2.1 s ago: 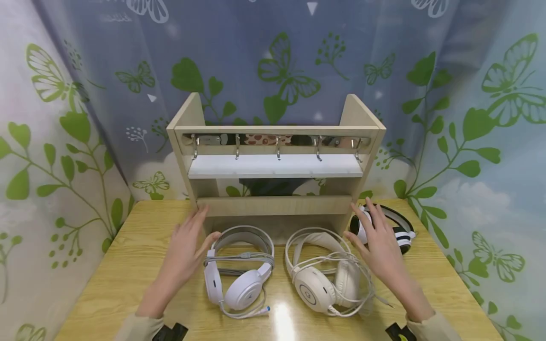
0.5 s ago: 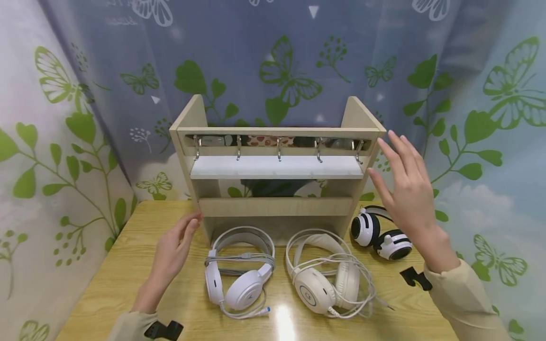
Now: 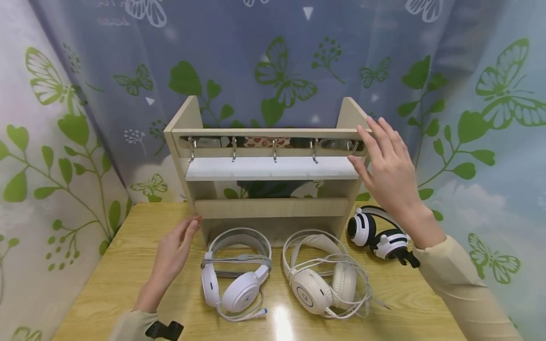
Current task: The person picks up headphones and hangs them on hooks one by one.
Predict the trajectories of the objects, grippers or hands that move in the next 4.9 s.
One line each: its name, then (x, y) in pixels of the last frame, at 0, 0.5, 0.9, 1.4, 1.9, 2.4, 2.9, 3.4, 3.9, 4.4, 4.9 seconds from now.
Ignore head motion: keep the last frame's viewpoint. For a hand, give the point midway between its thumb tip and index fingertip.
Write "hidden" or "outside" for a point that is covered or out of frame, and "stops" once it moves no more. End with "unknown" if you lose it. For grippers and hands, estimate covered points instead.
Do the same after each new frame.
left hand: (203, 217) (206, 219) (209, 225) (212, 233) (215, 241) (218, 242) (220, 242) (222, 242) (221, 242) (220, 239) (218, 238)
right hand: (350, 143) (340, 141) stops

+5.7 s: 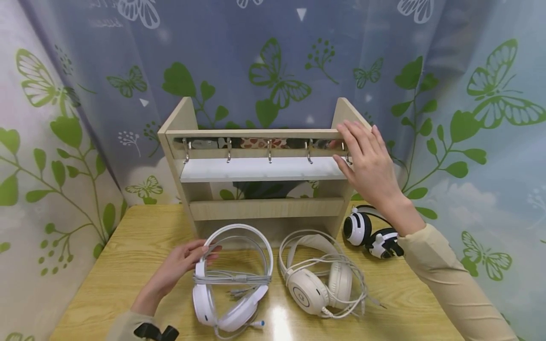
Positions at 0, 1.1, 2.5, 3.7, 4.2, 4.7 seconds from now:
white headphones with gray cable: (231, 279) (230, 280) (230, 263) (217, 245) (213, 241) (208, 235)
left hand: (216, 242) (213, 241) (208, 231) (191, 219) (187, 215) (181, 211)

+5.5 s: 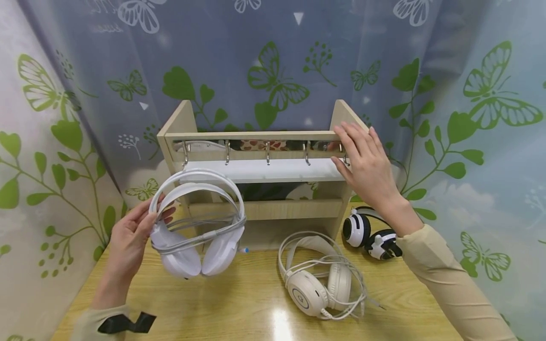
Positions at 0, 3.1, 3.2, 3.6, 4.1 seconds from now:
white headphones with gray cable: (198, 226) (191, 209) stops
left hand: (167, 203) (156, 196) (156, 197) (152, 202) (140, 200)

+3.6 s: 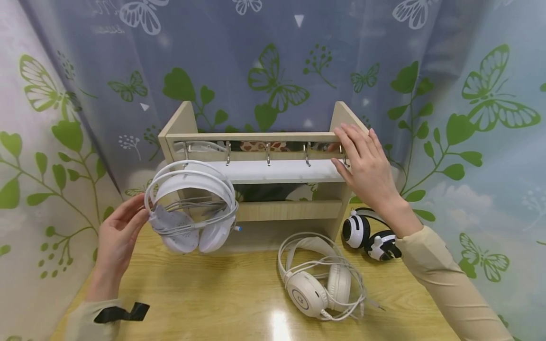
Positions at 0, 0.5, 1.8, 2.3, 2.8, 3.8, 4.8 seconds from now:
left hand: (153, 202) (141, 200) (165, 196) (206, 207) (230, 214) (265, 223) (272, 235)

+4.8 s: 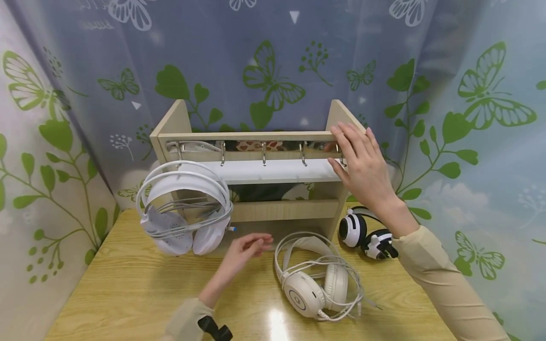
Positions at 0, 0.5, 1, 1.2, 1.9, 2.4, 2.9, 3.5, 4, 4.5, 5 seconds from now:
left hand: (268, 235) (269, 243) (272, 249) (273, 249) (278, 250) (282, 250) (283, 250) (282, 245) (286, 241) (285, 235) (286, 235)

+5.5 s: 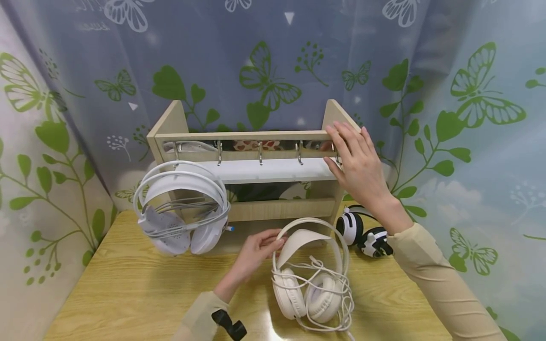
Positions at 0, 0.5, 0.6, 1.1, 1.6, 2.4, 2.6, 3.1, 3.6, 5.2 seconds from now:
cream headphones with cream cable: (311, 274) (307, 267) (306, 266) (302, 260) (299, 257) (296, 250) (295, 247) (294, 242) (293, 239) (272, 215)
left hand: (284, 233) (281, 228) (280, 228) (276, 223) (273, 220) (268, 212) (267, 210) (264, 206) (262, 204) (239, 182)

